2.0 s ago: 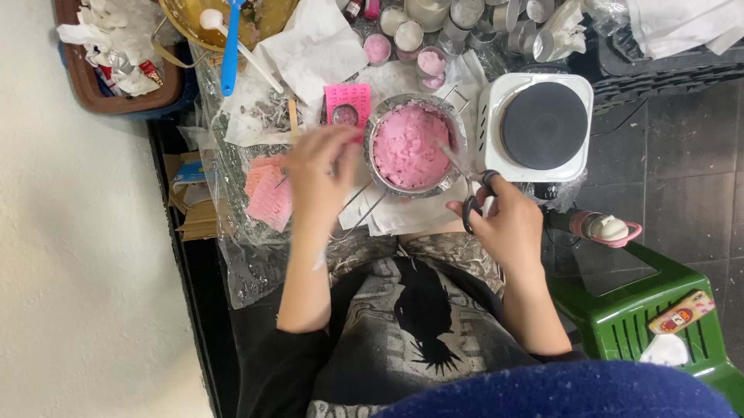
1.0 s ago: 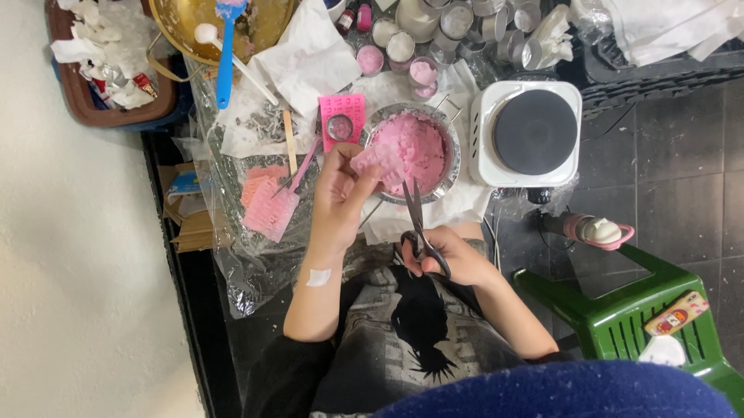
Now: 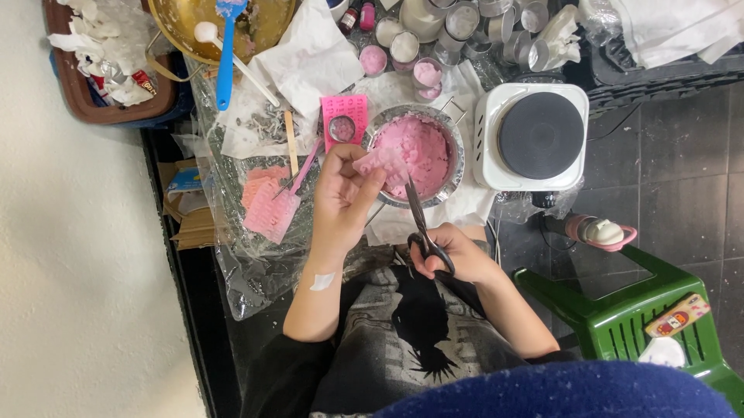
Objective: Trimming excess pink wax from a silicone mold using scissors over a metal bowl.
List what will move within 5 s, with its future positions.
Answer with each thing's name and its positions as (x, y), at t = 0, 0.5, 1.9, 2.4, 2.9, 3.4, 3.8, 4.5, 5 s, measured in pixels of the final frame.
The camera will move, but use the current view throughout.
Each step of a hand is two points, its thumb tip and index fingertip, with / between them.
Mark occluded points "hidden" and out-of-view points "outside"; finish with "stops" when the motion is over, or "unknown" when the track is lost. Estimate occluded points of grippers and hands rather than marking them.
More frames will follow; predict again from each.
black-handled scissors: (420, 225) (422, 225) (445, 228) (448, 219) (444, 216) (440, 215) (436, 211) stops
thin pale pink wax sheet: (381, 164) (381, 165) (402, 161) (415, 148) (418, 151) (361, 156) (374, 157) (377, 156) (378, 152)
left hand: (380, 174)/(368, 157) (388, 180)/(369, 157) (402, 174)/(411, 137) (411, 163)/(407, 112) (403, 173)/(400, 152) (379, 167)/(356, 136) (391, 170)/(373, 143) (393, 172)/(378, 143) (396, 170)/(383, 146)
right hand: (432, 267)/(427, 269) (427, 266)/(429, 265) (446, 261)/(456, 254) (448, 250)/(454, 248) (441, 249)/(451, 246) (433, 244)/(446, 237) (430, 240)/(450, 229) stops

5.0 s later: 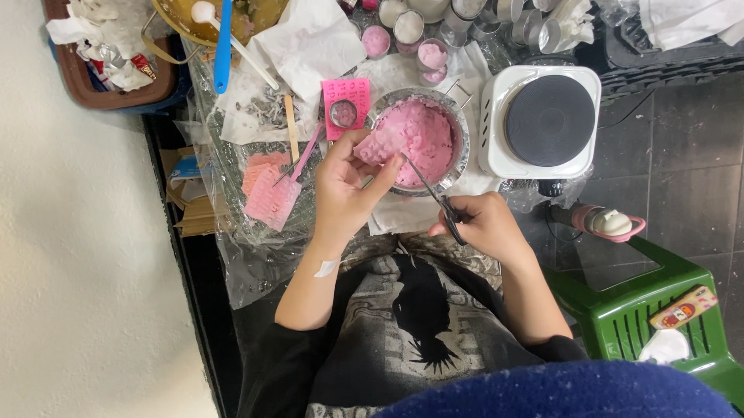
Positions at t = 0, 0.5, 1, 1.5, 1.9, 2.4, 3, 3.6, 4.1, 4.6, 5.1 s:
black-handled scissors: (439, 203) (437, 202) (469, 156) (479, 150) (456, 154) (432, 191) (425, 195) (422, 196) (421, 196) (427, 195) (430, 191)
thin pale pink wax sheet: (379, 144) (366, 144) (399, 168) (340, 157) stops
left hand: (397, 162)/(384, 137) (385, 153)/(371, 128) (415, 178)/(406, 159) (360, 159)/(347, 143) (408, 180)/(410, 161) (410, 175)/(405, 163) (416, 175)/(409, 165) (407, 164)/(402, 157) (342, 119)/(340, 113) (409, 163)/(410, 121) (399, 142)/(403, 121)
right hand: (431, 230)/(446, 221) (431, 225)/(457, 218) (426, 180)/(427, 171) (428, 175)/(430, 169) (420, 179)/(423, 171) (435, 238)/(410, 230) (422, 241)/(412, 234) (412, 236)/(418, 231) (412, 233)/(421, 230) (443, 233)/(423, 240) (448, 224)/(426, 237)

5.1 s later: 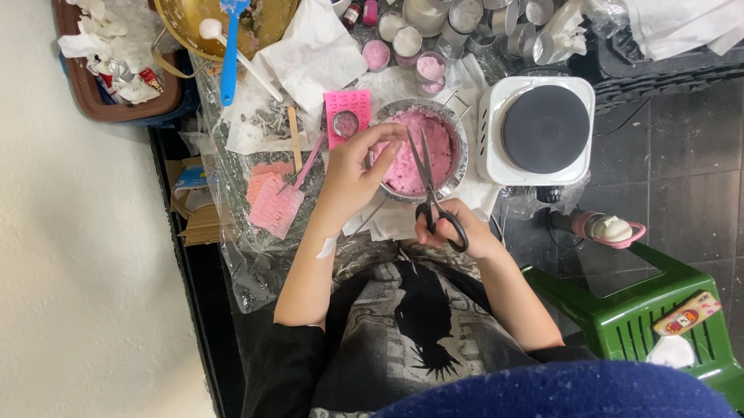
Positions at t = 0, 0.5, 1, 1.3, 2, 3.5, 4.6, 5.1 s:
black-handled scissors: (430, 195) (441, 189) (436, 190) (422, 204) (424, 201) (437, 218) (441, 221) (446, 223)
thin pale pink wax sheet: (343, 166) (345, 166) (374, 170) (400, 173) (402, 172) (388, 158) (394, 159) (399, 165)
left hand: (399, 147)/(403, 127) (350, 185)/(339, 150) (360, 173)/(361, 159) (390, 180)/(381, 163) (399, 178)/(386, 161) (389, 163)/(392, 144) (396, 165)/(391, 141) (401, 169)/(405, 141)
right hand: (447, 226)/(427, 240) (464, 216)/(416, 232) (436, 219)/(425, 232) (422, 241)/(405, 236) (435, 245)/(412, 243) (441, 258)/(443, 253) (438, 257)/(446, 250) (458, 258)/(465, 256)

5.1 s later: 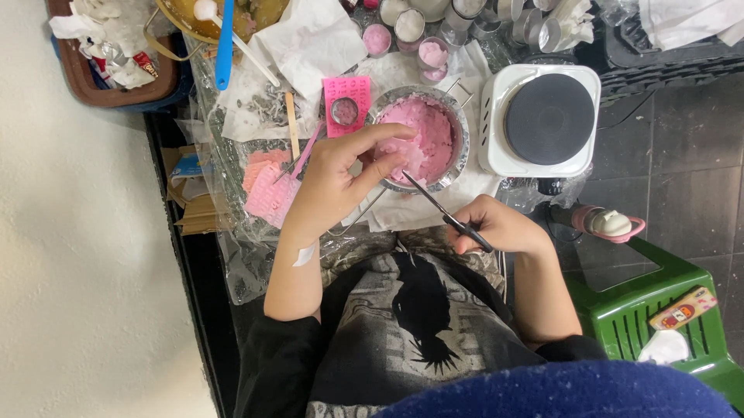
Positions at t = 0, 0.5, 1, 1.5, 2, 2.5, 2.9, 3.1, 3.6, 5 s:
black-handled scissors: (446, 216) (450, 208) (449, 196) (445, 188) (445, 184) (445, 192) stops
thin pale pink wax sheet: (401, 157) (405, 158) (405, 140) (344, 136) (348, 142) hidden hidden hidden hidden (346, 166)
left hand: (403, 161)/(407, 131) (408, 160)/(423, 131) (410, 149)/(420, 113) (356, 161)/(346, 107) (348, 158)/(316, 108) (382, 155)/(344, 113) (400, 163)/(370, 115) (403, 160)/(374, 117) (403, 158)/(381, 122) (342, 121)/(320, 98)
right hand: (459, 251)/(465, 249) (456, 246)/(465, 237) (450, 227)/(461, 226) (443, 221)/(462, 215) (441, 219)/(458, 214) (440, 225)/(450, 220) (440, 239)/(445, 231) (439, 239)/(442, 230) (439, 236)/(447, 234) (437, 228)/(441, 230)

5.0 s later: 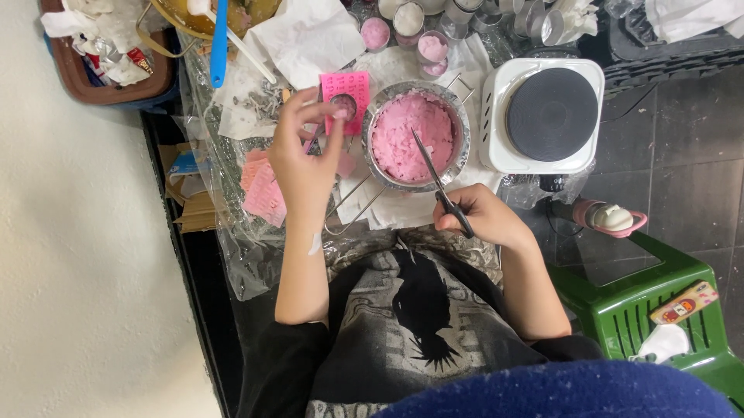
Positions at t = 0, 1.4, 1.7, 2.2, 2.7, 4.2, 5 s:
black-handled scissors: (442, 192) (450, 187) (443, 188) (433, 192) (428, 213) (434, 211) (437, 211)
thin pale pink wax sheet: (345, 164) hidden (340, 166) (369, 161) (384, 158) (393, 142) (402, 148)
left hand: (341, 117)/(318, 94) (354, 148)/(347, 123) (347, 182)/(328, 153) (370, 151)/(358, 152) (384, 160)/(369, 157) (389, 165)/(385, 131) (391, 166)/(397, 139)
right hand: (437, 226)/(441, 227) (479, 223)/(442, 234) (467, 223)/(430, 229) (448, 229)/(418, 232) (444, 248)/(431, 255) (432, 246)/(444, 245) (440, 248)/(449, 246)

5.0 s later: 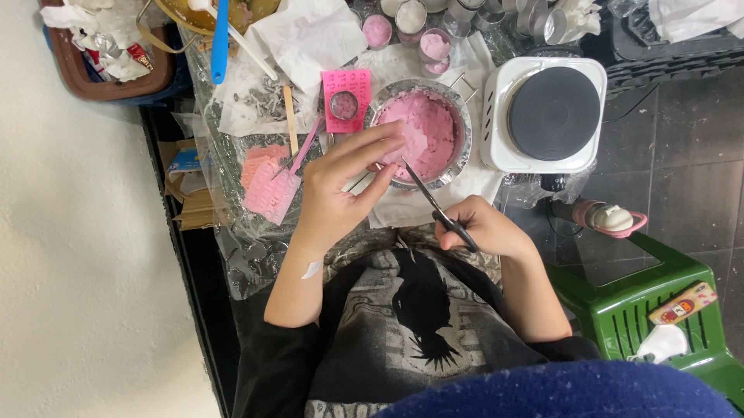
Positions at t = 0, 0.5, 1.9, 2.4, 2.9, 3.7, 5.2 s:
black-handled scissors: (438, 209) (443, 212) (439, 202) (436, 201) (432, 200) (428, 200) (465, 137)
thin pale pink wax sheet: (405, 145) (413, 155) (386, 134) (391, 135) (390, 133) (382, 133) (325, 146)
left hand: (393, 163)/(399, 136) (392, 173)/(410, 150) (382, 152)/(365, 145) (386, 151)/(369, 148) (384, 153)/(369, 148) (383, 149)/(359, 140) (406, 174)/(415, 151)
right hand: (441, 247)/(450, 244) (444, 246)/(456, 245) (427, 232)/(447, 221) (426, 229)/(444, 218) (422, 232)/(437, 222) (415, 224)/(443, 218) (422, 169)/(421, 167)

